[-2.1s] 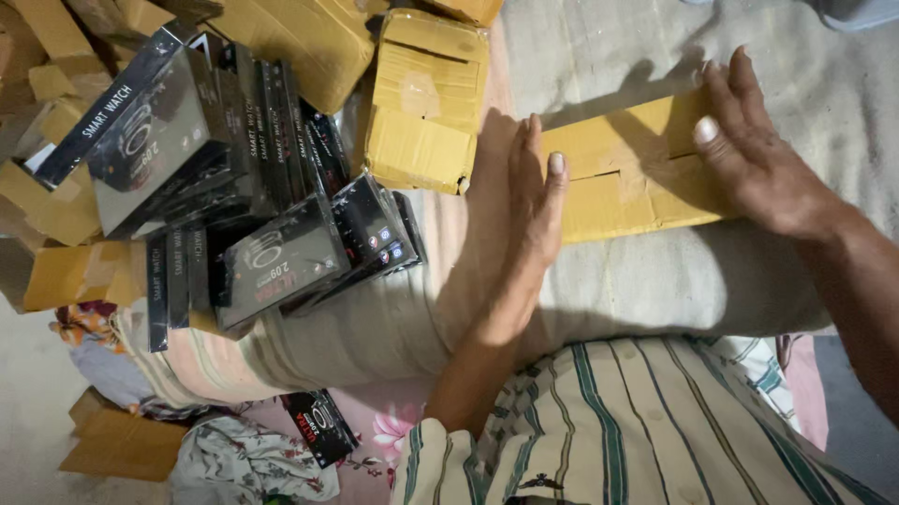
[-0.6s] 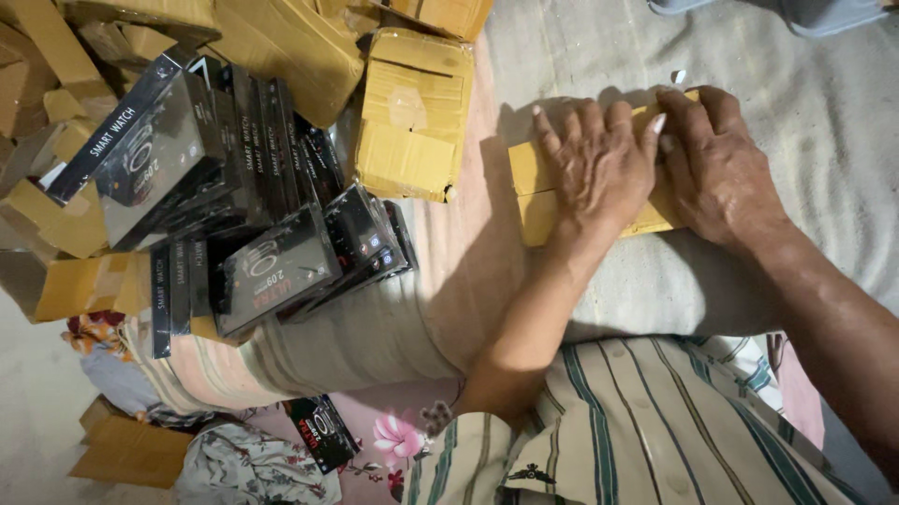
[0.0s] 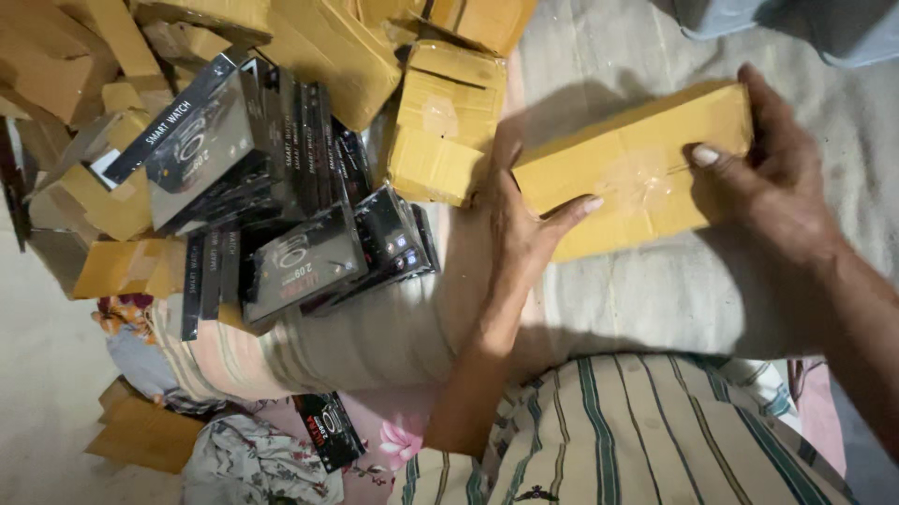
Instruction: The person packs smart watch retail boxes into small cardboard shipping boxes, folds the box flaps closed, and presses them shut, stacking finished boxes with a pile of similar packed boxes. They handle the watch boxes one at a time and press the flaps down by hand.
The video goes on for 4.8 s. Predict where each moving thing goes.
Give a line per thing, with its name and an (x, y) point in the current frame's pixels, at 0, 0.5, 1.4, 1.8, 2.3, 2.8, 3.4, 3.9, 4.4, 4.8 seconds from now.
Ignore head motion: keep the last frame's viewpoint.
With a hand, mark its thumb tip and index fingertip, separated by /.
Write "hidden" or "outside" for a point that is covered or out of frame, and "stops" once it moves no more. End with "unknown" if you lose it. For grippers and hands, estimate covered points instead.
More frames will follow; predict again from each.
yellow cardboard shipping box: (635, 171) (631, 177) (625, 193) (619, 180) (618, 177) (621, 177) (615, 169) (626, 187) (616, 191) (634, 191)
left hand: (593, 194)/(531, 150) (480, 221)/(494, 188) (584, 144)/(574, 141) (575, 222)/(549, 178) (567, 242)/(556, 182) (565, 241)/(554, 179) (567, 232)/(545, 179) (580, 141)/(571, 136) (562, 176)/(531, 159) (517, 175)/(510, 164)
right hand: (700, 153)/(734, 91) (698, 165)/(748, 96) (636, 148)/(663, 128) (607, 227)/(637, 143) (655, 228)/(650, 160) (657, 229)/(658, 160) (657, 218)/(674, 143) (643, 160)/(655, 136) (638, 204)/(676, 132) (530, 195)/(539, 141)

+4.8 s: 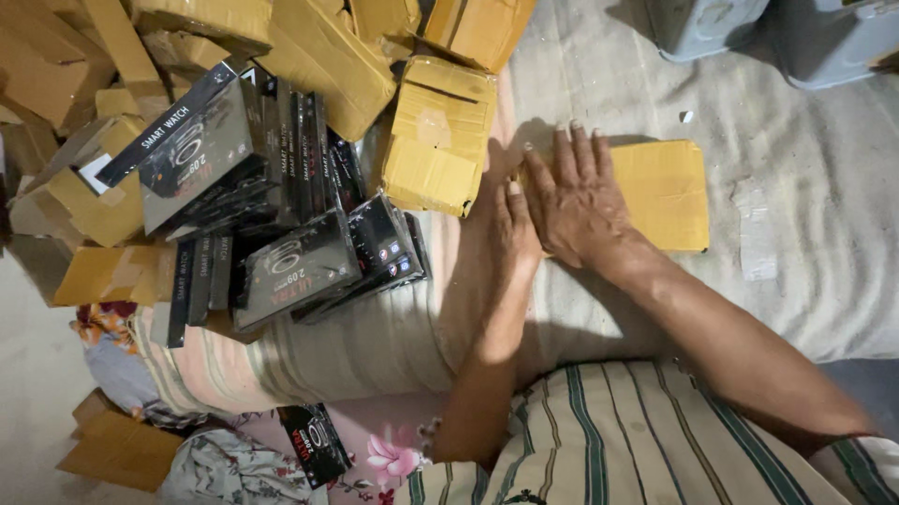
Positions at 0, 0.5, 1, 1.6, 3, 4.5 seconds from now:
yellow cardboard shipping box: (627, 196) (607, 196) (606, 199) (595, 198) (607, 188) (566, 174)
left hand: (514, 181)/(506, 172) (540, 196)/(514, 168) (548, 161)/(536, 163) (570, 159)/(551, 162) (563, 201)/(551, 154) (507, 197)/(494, 165)
right hand: (527, 200)/(536, 148) (634, 170)/(671, 113) (639, 158)/(655, 138) (599, 164)/(621, 146) (620, 193)/(626, 132) (603, 183)/(620, 129)

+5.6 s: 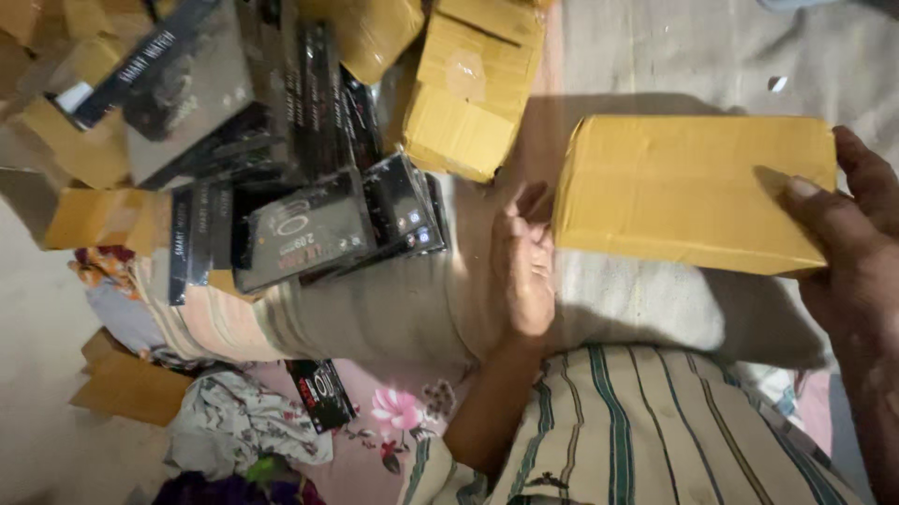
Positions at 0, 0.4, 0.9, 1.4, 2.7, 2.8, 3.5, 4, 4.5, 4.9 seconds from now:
yellow cardboard shipping box: (695, 192) (332, 448) hidden hidden hidden hidden outside outside hidden hidden
orange-yellow cardboard shipping box: outside outside outside outside (684, 206) (683, 207) (693, 200) (673, 198) (673, 203) (681, 204)
black smart watch retail box: (302, 229) (302, 229) (302, 229) (302, 229) (302, 229) (302, 229) (302, 229) (302, 229) (289, 241) (333, 224)
left hand: (516, 234)/(527, 194) (655, 165)/(653, 145) (531, 114)/(442, 38) outside (669, 314)/(686, 301) (679, 321)/(680, 299) (676, 264)/(642, 203) (441, 233)/(417, 194) (410, 281)/(381, 179) (401, 277)/(374, 161)
right hand: (796, 191)/(832, 138) (420, 429)/(388, 349) (647, 275)/(623, 243) (693, 260)/(697, 230) (697, 212)/(688, 147) (695, 201)/(696, 159) (695, 227)/(688, 163) (690, 212)/(691, 132) (699, 244)/(683, 176) (723, 238)/(751, 154)

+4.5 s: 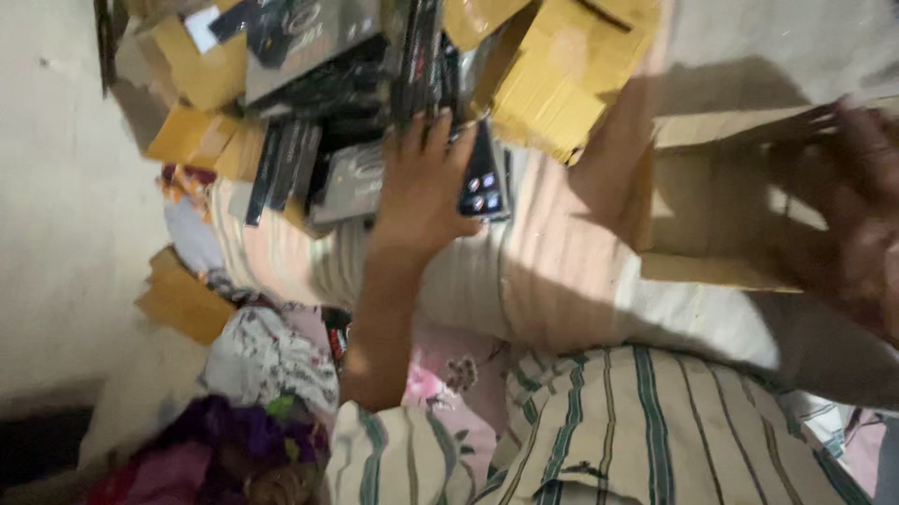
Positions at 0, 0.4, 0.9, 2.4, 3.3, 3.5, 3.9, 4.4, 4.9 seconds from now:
orange-yellow cardboard shipping box: (751, 201) (758, 201) (763, 220) (756, 189) (700, 205) (676, 199) (677, 207) (753, 212) (803, 185)
black smart watch retail box: (362, 182) (409, 170) (829, 141) (805, 196) (696, 179) (696, 179) (696, 179) (782, 185) (819, 185)
left hand: (474, 232)/(471, 127) (473, 220)/(476, 102) (881, 265)/(898, 19) (766, 238)/(790, 212) (719, 212)/(704, 131) (634, 225)/(594, 174) (626, 216)/(580, 178) (697, 176)/(699, 134) (779, 151)/(792, 109)
right hand: (773, 241)/(772, 169) (803, 234)/(853, 150) (808, 260)/(842, 144) outside (731, 317)/(755, 254) (727, 309)/(751, 229) (752, 210)/(856, 127) (855, 250)/(871, 242) (806, 299)/(851, 254)

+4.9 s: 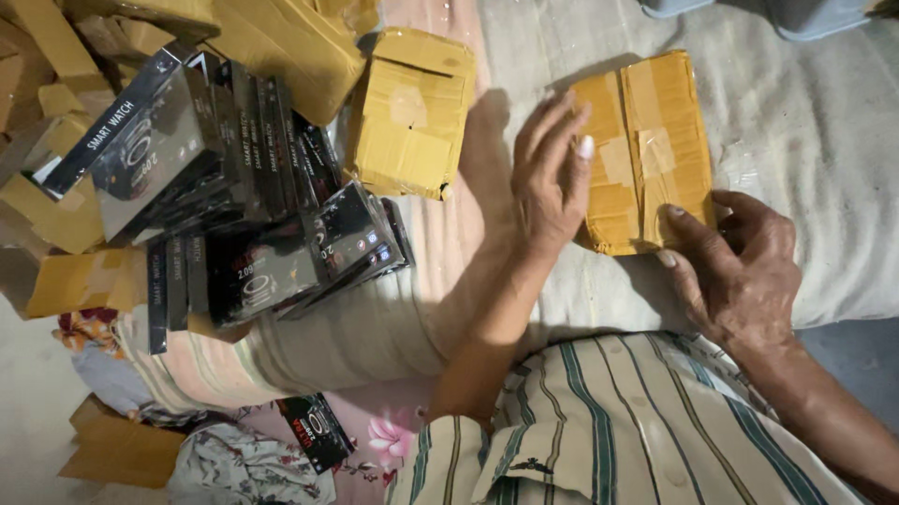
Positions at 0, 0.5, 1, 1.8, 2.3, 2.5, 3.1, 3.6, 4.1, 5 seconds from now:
orange-yellow cardboard shipping box: (642, 154) (658, 160) (640, 165) (634, 164) (634, 164) (634, 164) (634, 164) (634, 164) (623, 153) (624, 151)
black smart watch retail box: (626, 161) (655, 151) hidden hidden hidden hidden hidden hidden hidden hidden
piece of brown packing tape: hidden hidden hidden outside outside outside outside (766, 19) (612, 142) (578, 166)
left hand: (584, 143)/(580, 106) (585, 84)/(576, 78) (626, 115)/(617, 64) outside outside outside outside outside (633, 236)/(611, 198) (585, 213)/(559, 160)
right hand: (661, 255)/(674, 209) (733, 225)/(749, 191) (661, 266)/(691, 194) outside outside outside outside (767, 15)/(776, 29) (630, 138)/(652, 94) (597, 148)/(632, 127)

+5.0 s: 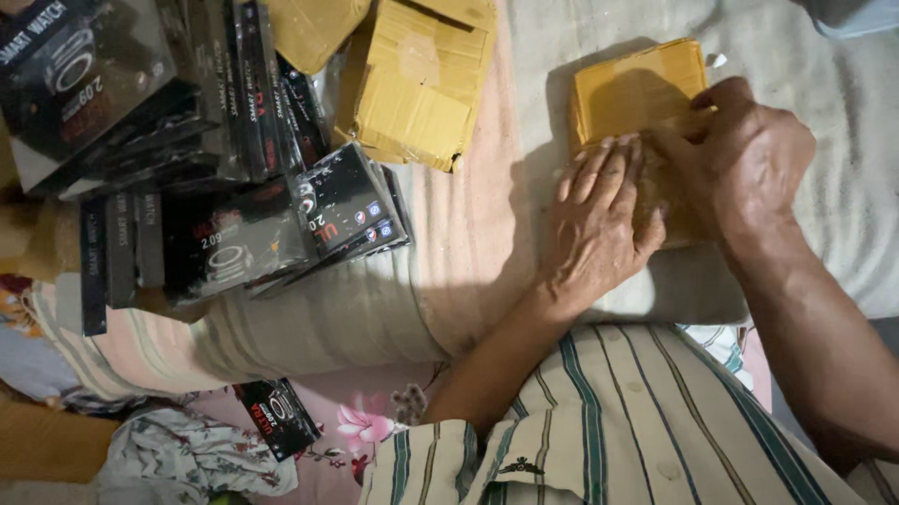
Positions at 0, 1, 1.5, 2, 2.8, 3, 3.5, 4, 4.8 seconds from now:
orange-yellow cardboard shipping box: (646, 140) (653, 140) (687, 186) (688, 187) (673, 191) (669, 191) (676, 191) (681, 183) (668, 188)
piece of brown packing tape: (649, 151) (683, 163) (701, 169) (708, 182) (711, 191) (712, 193) (739, 191) (746, 185) (713, 201)
left hand: (659, 206)/(636, 142) (622, 55)/(597, 19) (590, 186)/(566, 205) (565, 233)/(570, 228) (674, 129)/(649, 136) (630, 129)/(611, 136) (709, 281)/(702, 158) (663, 260)/(650, 179) (689, 161)/(649, 132)
right hand: (662, 133)/(705, 114) (591, 228)/(637, 138) (788, 225)/(808, 115) (547, 201)/(571, 122) (686, 164)/(710, 160) (757, 139)/(785, 131) (729, 270)/(772, 135) (798, 250)/(838, 150) (755, 164)/(792, 141)

